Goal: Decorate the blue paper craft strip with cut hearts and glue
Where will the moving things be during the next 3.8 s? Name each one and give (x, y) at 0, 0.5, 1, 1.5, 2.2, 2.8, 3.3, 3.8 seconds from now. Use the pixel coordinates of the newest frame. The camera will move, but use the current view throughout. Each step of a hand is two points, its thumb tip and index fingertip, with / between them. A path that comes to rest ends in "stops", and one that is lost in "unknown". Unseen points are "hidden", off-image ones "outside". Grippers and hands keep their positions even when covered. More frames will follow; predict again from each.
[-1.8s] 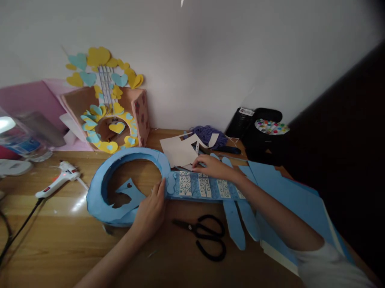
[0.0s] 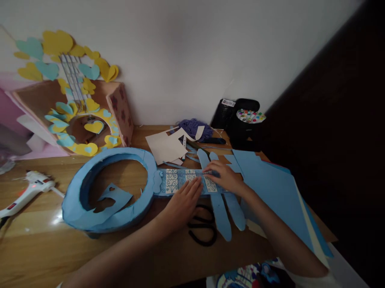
left hand: (203, 209)/(203, 186) (191, 209)/(189, 187) (191, 209)/(189, 187) (190, 209)/(189, 187) (187, 208)/(189, 188) (182, 205)/(189, 188) (136, 213)/(125, 191) (132, 226)/(136, 215)
right hand: (205, 174)/(203, 174) (183, 173)/(184, 175) (184, 173)/(186, 174) (205, 163)/(203, 166) (234, 177)/(234, 181) (239, 177)/(234, 175) (245, 199)/(242, 194) (248, 196)/(243, 193)

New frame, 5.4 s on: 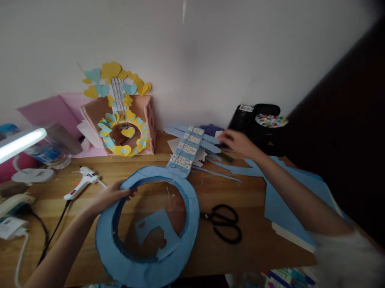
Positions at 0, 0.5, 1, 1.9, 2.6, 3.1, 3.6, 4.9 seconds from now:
blue paper guitar: (176, 173) (167, 182) stops
black scissors: (219, 221) (224, 223) (227, 197) (232, 153) (228, 151) (228, 152) (228, 153) (254, 167)
left hand: (135, 189)/(136, 189) (129, 180)/(128, 183) unknown
right hand: (219, 141)/(218, 143) (235, 236)/(224, 217) unknown

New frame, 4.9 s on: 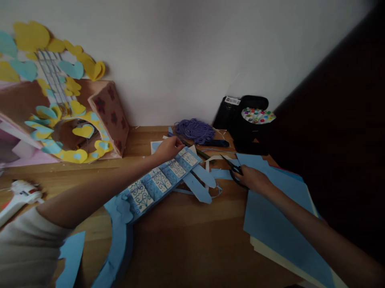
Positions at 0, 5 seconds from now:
blue paper guitar: (125, 206) (158, 190)
black scissors: (236, 170) (230, 188)
left hand: (183, 146)/(181, 147) (131, 164)/(132, 159)

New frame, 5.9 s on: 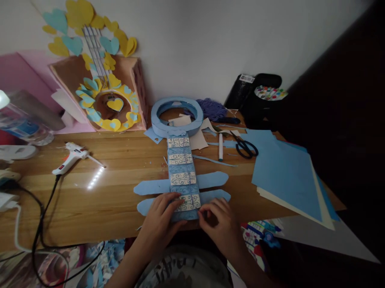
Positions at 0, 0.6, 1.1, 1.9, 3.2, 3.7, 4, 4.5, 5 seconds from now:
left hand: (182, 218)/(184, 201) (189, 205)/(197, 196) (190, 205)/(194, 207) (192, 205)/(197, 199) (188, 192)/(194, 181) (190, 199)/(195, 183) (188, 203)/(194, 194) (189, 210)/(194, 202) (188, 214)/(193, 202)
right hand: (202, 210)/(202, 216) (244, 152)/(242, 153) (210, 152)/(206, 153) (194, 158)/(193, 158) (192, 170)/(180, 170) (194, 179)/(182, 179) (198, 183)/(184, 185) (195, 182)/(187, 187) (192, 189)/(186, 189)

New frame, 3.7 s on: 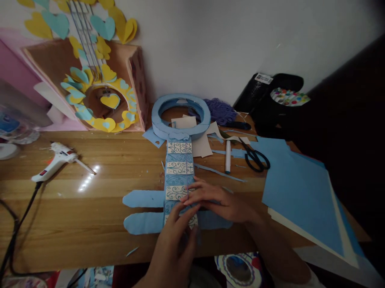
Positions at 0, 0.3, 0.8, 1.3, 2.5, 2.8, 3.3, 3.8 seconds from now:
left hand: (193, 229)/(200, 208) (190, 235)/(198, 222) (192, 246)/(197, 231) (190, 249)/(195, 229) (183, 232)/(188, 218) (183, 232)/(188, 219) (184, 246)/(197, 234) (180, 245)/(196, 234)
right hand: (199, 204)/(184, 204) (204, 211)/(186, 212) (200, 208)/(189, 212) (195, 213)/(188, 211) (193, 228)/(195, 224) (193, 228)/(196, 225) (193, 229)/(196, 224) (193, 223)/(196, 220)

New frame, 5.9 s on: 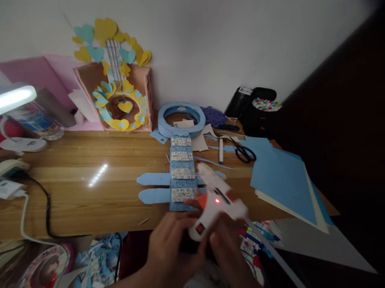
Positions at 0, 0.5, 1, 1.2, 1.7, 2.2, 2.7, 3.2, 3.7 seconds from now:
white hot glue gun: (215, 200) (255, 213) (248, 218) (244, 210) (239, 205) (238, 202) (234, 199) (232, 195) (230, 194)
left hand: (198, 235)/(199, 228) (192, 183)/(197, 183) (189, 199)/(197, 194) (185, 213)/(197, 201) (183, 213)/(195, 201) (180, 211)/(194, 200) (175, 211)/(193, 202) stops
right hand: (214, 231)/(191, 210) (242, 220)/(224, 211) (235, 228)/(222, 226) (234, 221)/(221, 214) (231, 218)/(222, 217) (230, 213)/(220, 215) (231, 212)/(220, 216) (233, 208)/(237, 217) (232, 209)/(239, 215)

